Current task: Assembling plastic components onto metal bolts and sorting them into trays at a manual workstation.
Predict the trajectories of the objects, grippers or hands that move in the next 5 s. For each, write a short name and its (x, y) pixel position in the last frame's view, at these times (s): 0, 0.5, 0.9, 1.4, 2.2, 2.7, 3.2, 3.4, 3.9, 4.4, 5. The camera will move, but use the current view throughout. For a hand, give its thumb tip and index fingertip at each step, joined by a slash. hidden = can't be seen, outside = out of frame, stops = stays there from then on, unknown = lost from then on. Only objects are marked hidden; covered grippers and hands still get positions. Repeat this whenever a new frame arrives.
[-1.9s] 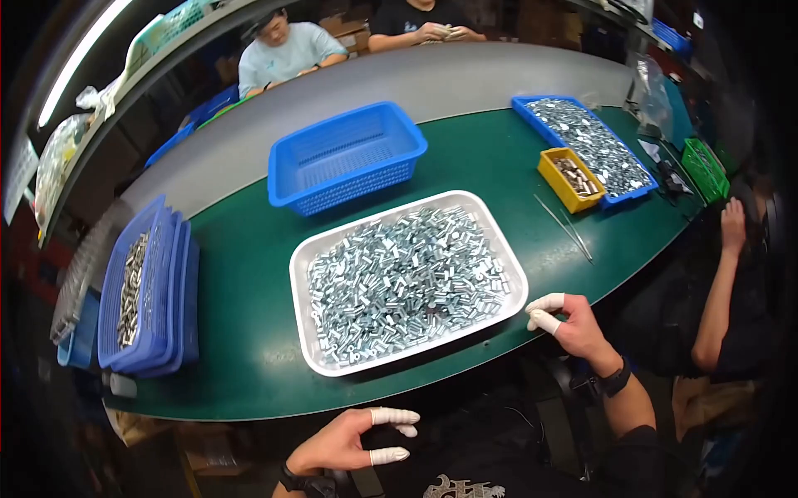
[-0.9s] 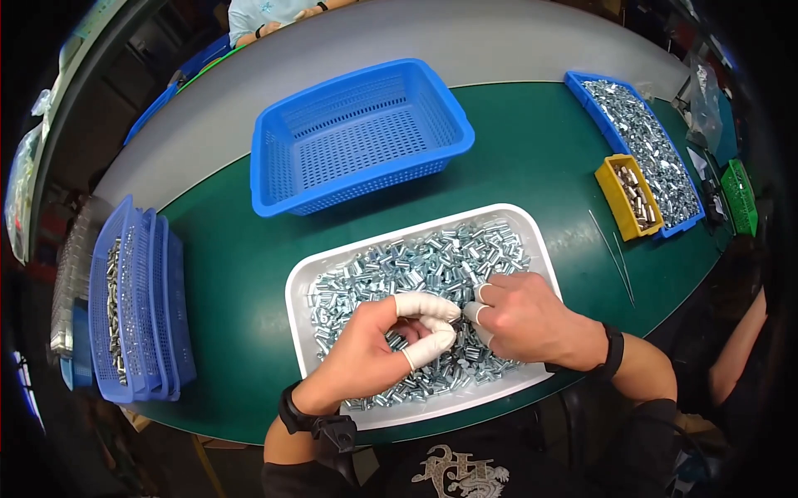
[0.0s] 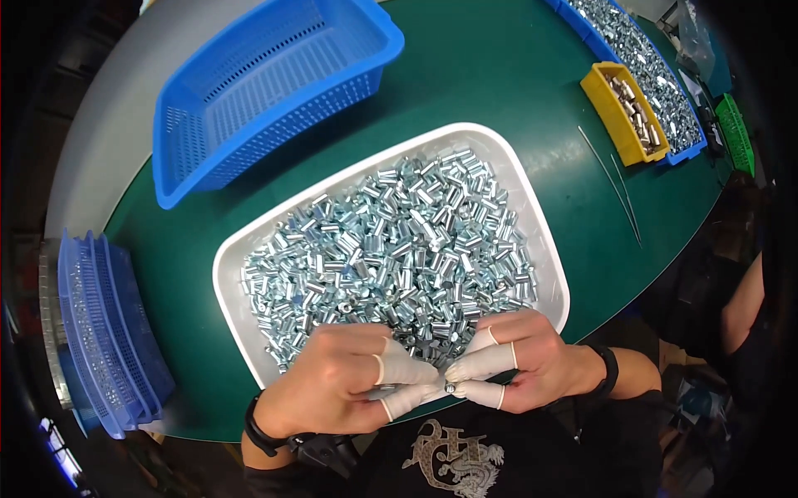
blue perforated plastic basket: (272, 90) (272, 90) (272, 90) (272, 90) (272, 90) (257, 82) (285, 95) (283, 110) (292, 120) stops
small silver metal bolt: (450, 387) (467, 392) (460, 387) (454, 377) hidden hidden (260, 118) stops
small silver metal bolt: hidden hidden hidden hidden hidden hidden hidden hidden (385, 324) (403, 359) (403, 346)
left hand: (418, 383)/(423, 373) (357, 295)/(343, 265) (364, 297)/(343, 265) (370, 289)/(340, 275) (370, 267)/(355, 268) (379, 269)/(367, 249) (371, 283)/(363, 261) (351, 282)/(339, 266) (387, 328)/(361, 314) (404, 360)/(387, 336) (398, 345)/(391, 333)
right hand: (462, 385)/(454, 375) (473, 388)/(461, 373) (470, 382)/(459, 369) (462, 376)/(453, 370) (430, 273)/(416, 263) (318, 90)/(331, 69) (357, 152)/(369, 123) (366, 161)/(380, 131) (406, 322)/(397, 307) (415, 366)/(406, 350) (417, 354)/(412, 334)

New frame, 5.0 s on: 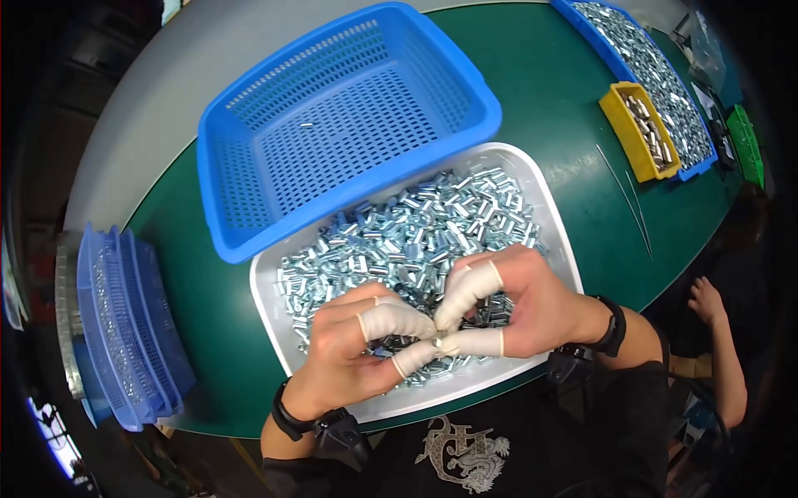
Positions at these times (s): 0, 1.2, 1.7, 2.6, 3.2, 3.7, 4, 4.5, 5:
small silver metal bolt: (439, 341) (460, 403) (454, 402) (371, 234) (332, 153) stops
left hand: (432, 342)/(428, 329) (445, 412)/(451, 395) (443, 410)/(449, 389) (283, 189)/(270, 176) (397, 283)/(384, 273) (423, 246)/(414, 242) (415, 269)/(408, 264) (376, 296)/(387, 275) (375, 294)/(385, 276)
right hand: (450, 349)/(447, 331) (477, 399)/(472, 391) (472, 399)/(468, 387) (465, 276)/(458, 265) (457, 273)/(440, 269) (482, 229)/(482, 225) (443, 220)/(427, 213) (425, 261)/(400, 250) (423, 274)/(422, 264)

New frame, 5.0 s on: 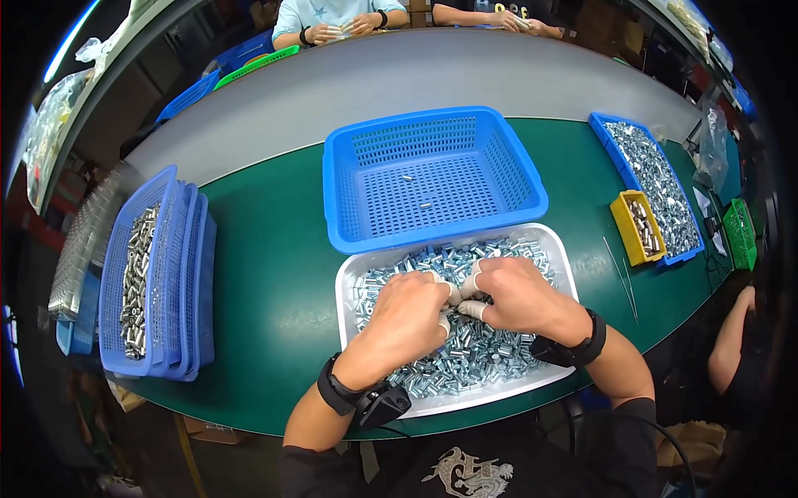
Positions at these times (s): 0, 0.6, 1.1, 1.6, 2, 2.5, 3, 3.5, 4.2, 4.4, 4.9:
small silver metal bolt: hidden hidden (470, 324) (470, 375) (474, 390) (472, 388) (473, 388) (405, 234) (397, 197) stops
small silver metal bolt: hidden (473, 288) (479, 324) (483, 366) (490, 370) (492, 366) (492, 369) hidden hidden hidden hidden
left hand: (434, 313)/(444, 302) (451, 310)/(450, 294) (477, 332)/(478, 312) (474, 374)/(477, 353) (477, 395)/(487, 369) (477, 397)/(485, 371) (481, 395)/(484, 369) (428, 246)/(419, 232) (447, 311)/(450, 296) (450, 307)/(447, 293) (451, 300)/(444, 291)
right hand: (474, 304)/(475, 298) (490, 297)/(489, 289) (486, 323)/(480, 304) (488, 372)/(486, 360) (494, 388)/(491, 376) (496, 384)/(492, 369) (498, 385)/(496, 371) (485, 306)/(482, 301) (480, 314)/(474, 299) (476, 307)/(476, 295) (493, 297)/(484, 287)

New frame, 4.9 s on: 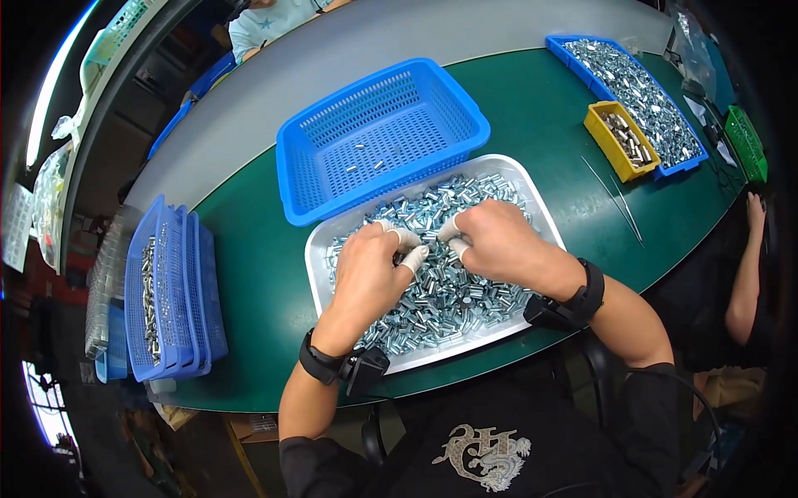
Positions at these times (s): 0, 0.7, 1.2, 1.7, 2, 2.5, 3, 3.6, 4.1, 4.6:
small silver metal bolt: hidden (429, 249) (427, 250) (433, 270) (448, 305) (454, 316) stops
small silver metal bolt: hidden (436, 242) (434, 246) (441, 267) (458, 310) (466, 327) (466, 335) (469, 337) (470, 335) (461, 327)
left hand: (417, 254)/(409, 246) (425, 260)/(421, 244) (426, 256)/(422, 241) (431, 277)/(430, 259) (443, 313)/(453, 293) (450, 335)/(462, 314) (451, 343)/(464, 320) unknown
right hand: (461, 243)/(450, 235) (445, 245)/(441, 231) (432, 249)/(427, 236) (442, 268)/(439, 259) (466, 309)/(466, 296) (491, 323)/(476, 314) (489, 336)/(484, 323) (488, 338)/(485, 323) (487, 338)/(485, 321) (471, 333)/(469, 315)

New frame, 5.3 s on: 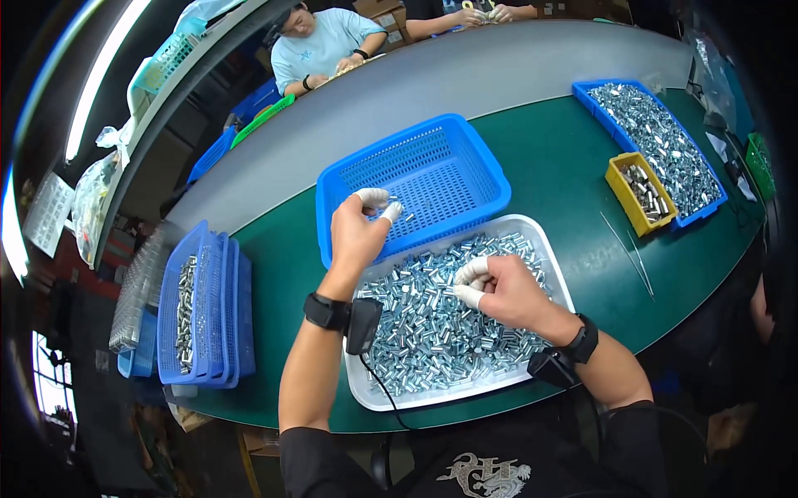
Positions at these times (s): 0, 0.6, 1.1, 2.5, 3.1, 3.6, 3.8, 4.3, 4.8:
small silver metal bolt: (428, 259) (405, 195) stops
small silver metal bolt: (435, 279) (411, 220) stops
small silver metal bolt: hidden hidden hidden (461, 358) (466, 384) (463, 390) (465, 385) (472, 358) (451, 291)
left hand: (391, 204)/(383, 197) (439, 288)/(441, 271) (443, 286)/(443, 268) (442, 312)/(442, 304) (444, 297)/(441, 287) (441, 292)/(437, 283) (439, 290)/(436, 283) (439, 283)/(435, 278) (443, 288)/(436, 277)
right hand: (459, 289)/(459, 284) (461, 292)/(463, 285) (469, 287)/(468, 279) (464, 361)/(456, 346) (468, 387)/(459, 372) (467, 395)/(453, 380) (467, 390)/(454, 377) (473, 366)/(468, 352) (442, 194)/(447, 187)

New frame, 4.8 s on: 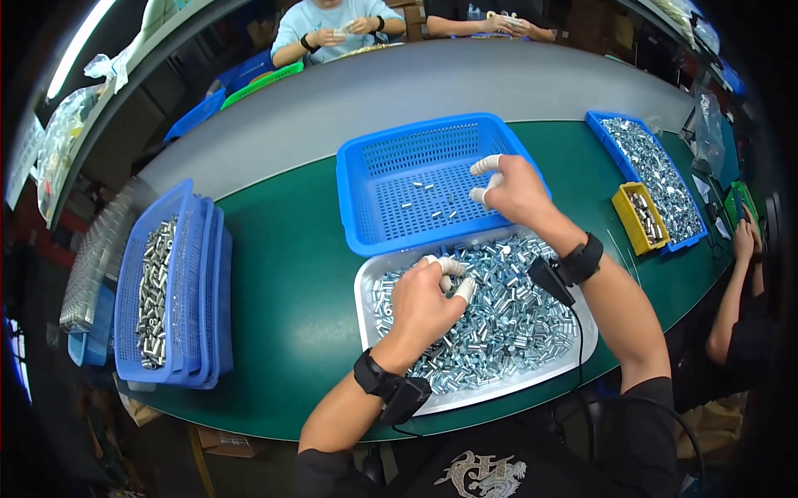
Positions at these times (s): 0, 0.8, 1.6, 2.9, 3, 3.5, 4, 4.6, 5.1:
small silver metal bolt: (486, 288) (447, 201) stops
small silver metal bolt: hidden hidden hidden (479, 284) (480, 287) (488, 353) (490, 359) (490, 359) (493, 353)
left hand: (464, 285)/(456, 273) (466, 286)/(460, 274) (459, 291)/(458, 282) (464, 291)/(459, 270) (464, 292)/(458, 273) (444, 282)/(441, 279) (446, 286)/(443, 282) (451, 284)/(447, 281) (452, 281)/(448, 278)
right hand: (474, 189)/(478, 183) (483, 281)/(486, 272) (475, 294)/(479, 286) (475, 300)/(469, 284) (475, 302)/(469, 286) (494, 355)/(478, 343) (499, 360)/(485, 351) (503, 362)/(487, 352) (503, 359)/(490, 347)

